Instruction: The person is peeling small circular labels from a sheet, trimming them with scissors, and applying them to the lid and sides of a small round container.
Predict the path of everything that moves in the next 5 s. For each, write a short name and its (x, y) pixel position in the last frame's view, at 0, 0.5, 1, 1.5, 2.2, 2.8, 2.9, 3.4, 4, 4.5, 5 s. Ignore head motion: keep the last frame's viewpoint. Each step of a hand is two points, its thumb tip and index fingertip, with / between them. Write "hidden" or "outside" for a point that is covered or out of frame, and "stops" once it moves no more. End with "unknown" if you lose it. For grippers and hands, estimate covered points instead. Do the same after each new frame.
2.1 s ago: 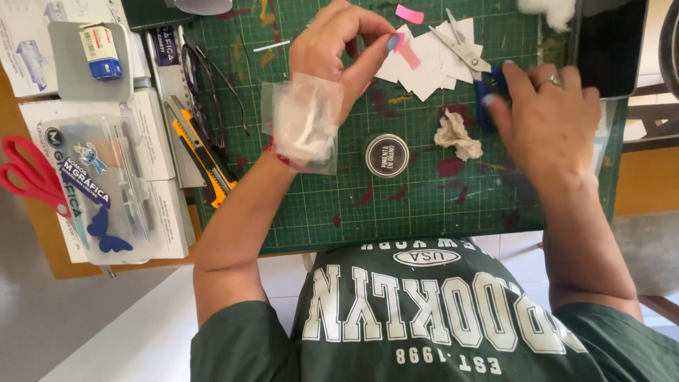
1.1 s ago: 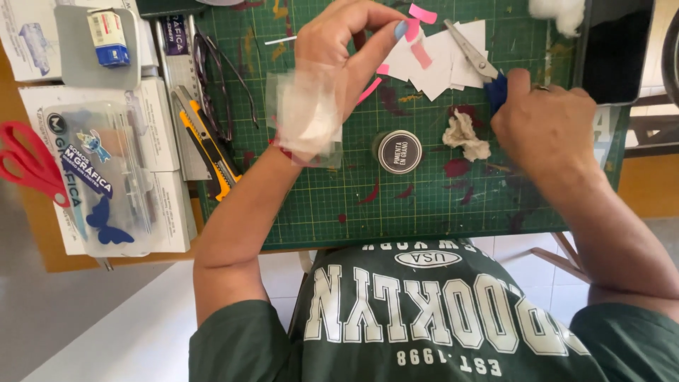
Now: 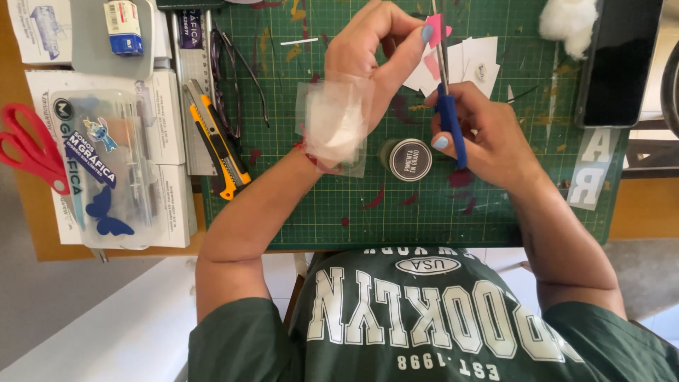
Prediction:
blue-handled scissors: (446, 98) (446, 97) (444, 96) (444, 98) (446, 98) (446, 99) (446, 99) (446, 99) (451, 99) (516, 72) (534, 39)
small pink sticker strip: (434, 30) (436, 29) (434, 25) (434, 27) (440, 28) (439, 29) (439, 29) (439, 29) (439, 32) (450, 82) (464, 63)
left hand: (420, 31)/(415, 52) (420, 34)/(417, 52) (420, 27)/(416, 51) (421, 28)/(415, 54) (426, 32)/(428, 60) (428, 29)/(429, 64) (427, 30)/(429, 64) (426, 31)/(428, 65) (428, 33)/(427, 64) (433, 53)/(422, 76) (471, 69)/(457, 36)
right hand: (431, 136)/(431, 107) (436, 135)/(429, 107) (430, 136)/(429, 109) (430, 135)/(428, 112) (433, 138)/(431, 114) (433, 138)/(431, 116) (433, 138)/(432, 116) (432, 137)/(432, 116) (431, 132)/(437, 118) (466, 85)/(495, 59) (478, 53)/(521, 21)

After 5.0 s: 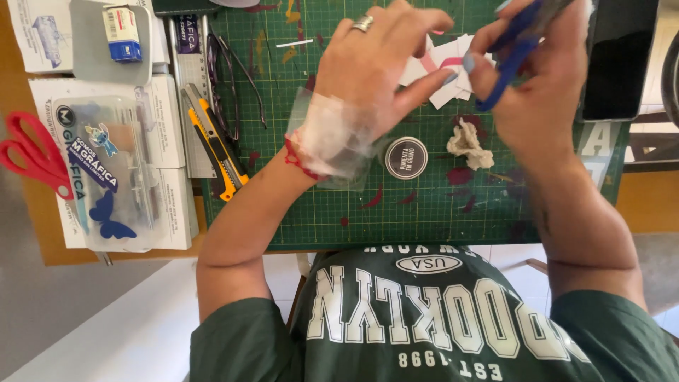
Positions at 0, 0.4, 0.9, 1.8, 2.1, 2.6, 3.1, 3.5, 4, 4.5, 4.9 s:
blue-handled scissors: (520, 37) (532, 31) (497, 44) (425, 86) (425, 87) (424, 86) stops
small pink sticker strip: (452, 63) (453, 55) (433, 61) (403, 25) (406, 31) (401, 26) (397, 29) (394, 27) (397, 14) (398, 25) (406, 30)
left hand: (458, 68)/(443, 36) (437, 49)/(438, 52) (433, 39)/(435, 33) outside/(382, 16) outside/(381, 23) (382, 4)/(379, 17) (380, 5)/(377, 22) (377, 3)/(375, 19) (374, 10)/outside outside/(377, 14) (398, 3)/(390, 19)
right hand: (466, 52)/(506, 19) (466, 50)/(510, 19) (436, 74)/(468, 42) (410, 134)/(410, 100) (410, 135)/(408, 102) (411, 135)/(411, 103) (412, 134)/(410, 102) (414, 132)/(413, 103) (415, 129)/(414, 104) (413, 129)/(410, 99) (411, 128)/(409, 95)

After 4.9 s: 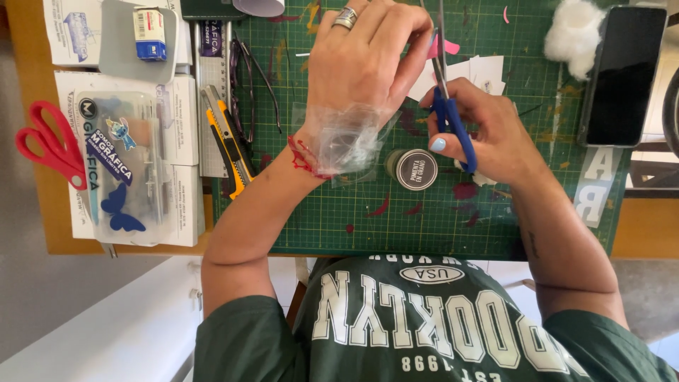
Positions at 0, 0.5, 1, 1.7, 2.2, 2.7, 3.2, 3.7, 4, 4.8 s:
small pink sticker strip: (433, 47) (431, 46) (428, 45) (420, 42) (419, 40) (420, 35) stops
left hand: (427, 21)/(418, 35) (422, 20)/(415, 33) (418, 29)/(417, 39) (408, 26)/(405, 37) (407, 23)/(402, 34) (407, 13)/(406, 10) (406, 22)/(404, 35) stops

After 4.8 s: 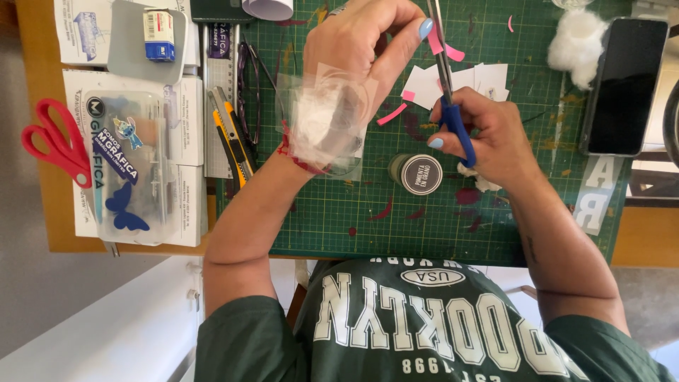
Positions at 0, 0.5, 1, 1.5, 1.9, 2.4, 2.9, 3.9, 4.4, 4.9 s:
blue-handled scissors: (448, 100) (449, 99) (546, 89) (520, 72) (519, 71) (514, 78) stops
small pink sticker strip: (434, 40) (434, 40) (447, 48) (466, 47) (470, 64) (485, 115) (483, 134) (454, 164) (442, 177) (434, 168)
left hand: (419, 25)/(413, 41) (419, 24)/(415, 41) (435, 38)/(428, 39) (443, 54)/(455, 46) (434, 89)/(453, 62) (446, 146)/(468, 108) (451, 190)/(469, 146) (426, 195)/(416, 144) (430, 184)/(421, 136) (426, 187)/(420, 173)
right hand: (428, 140)/(437, 123) (427, 138)/(438, 123) (520, 120)/(550, 88) (530, 115)/(563, 74) (534, 116)/(550, 59) (537, 87)/(527, 63) (498, 126)/(494, 113) (468, 151)/(474, 157) (458, 162)/(468, 159) (455, 155)/(465, 161)

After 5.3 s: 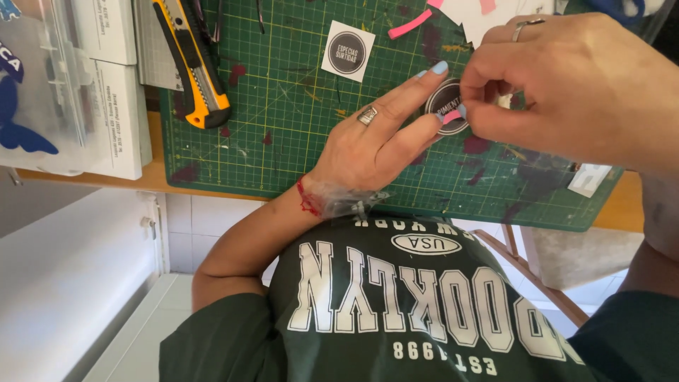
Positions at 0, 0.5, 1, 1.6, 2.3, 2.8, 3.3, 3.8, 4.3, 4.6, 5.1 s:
left hand: (434, 127)/(434, 118) (430, 125)/(428, 122) (427, 122)/(450, 125) (425, 121)/(445, 122) (428, 127)/(441, 119) (431, 127)/(439, 123) (429, 127)/(442, 123) (431, 127)/(438, 128) (436, 130)/(432, 105) (418, 125)/(446, 116) (433, 130)/(433, 83)
right hand: (480, 102)/(489, 110) (477, 103)/(487, 110) (479, 105)/(486, 108) (477, 103)/(486, 105) (475, 104)/(483, 105) (474, 107)/(481, 105) (473, 109)/(490, 100) (517, 66)/(514, 60) (465, 146)/(480, 122) (457, 148)/(473, 116) (459, 127)/(446, 121)

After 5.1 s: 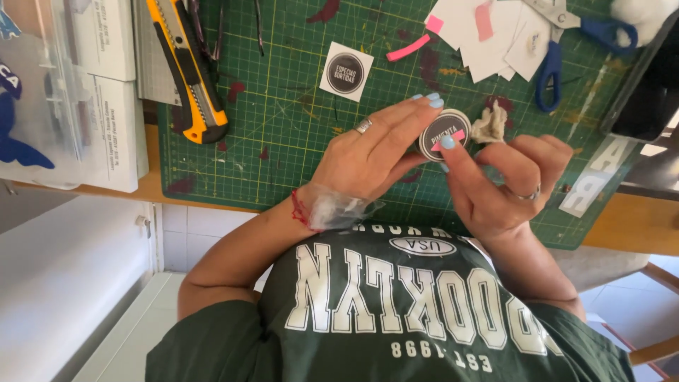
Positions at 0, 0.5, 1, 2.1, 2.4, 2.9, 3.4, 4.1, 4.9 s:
small pink sticker strip: (450, 140) (446, 142) (448, 143) (452, 142) (447, 144) (446, 143) (448, 141) (444, 147) (622, 231)
small round jar with black lid label: (445, 135) (446, 136) (445, 136) (445, 139) (445, 139) (442, 137) (442, 135) (441, 141) (607, 217)
left hand: (431, 154)/(432, 110) (432, 153)/(432, 110) (432, 155)/(432, 110) (425, 158)/(445, 146) (421, 158)/(430, 151) (430, 153)/(433, 117) (431, 150)/(438, 119) (425, 163)/(435, 119) (529, 215)/(601, 178)
right hand: (457, 154)/(444, 148) (452, 162)/(459, 142) (449, 160)/(450, 151) (455, 158)/(469, 142) (457, 157)/(467, 142) (443, 174)/(446, 151) (433, 188)/(437, 156) (452, 186)/(496, 123) (587, 233)/(641, 209)

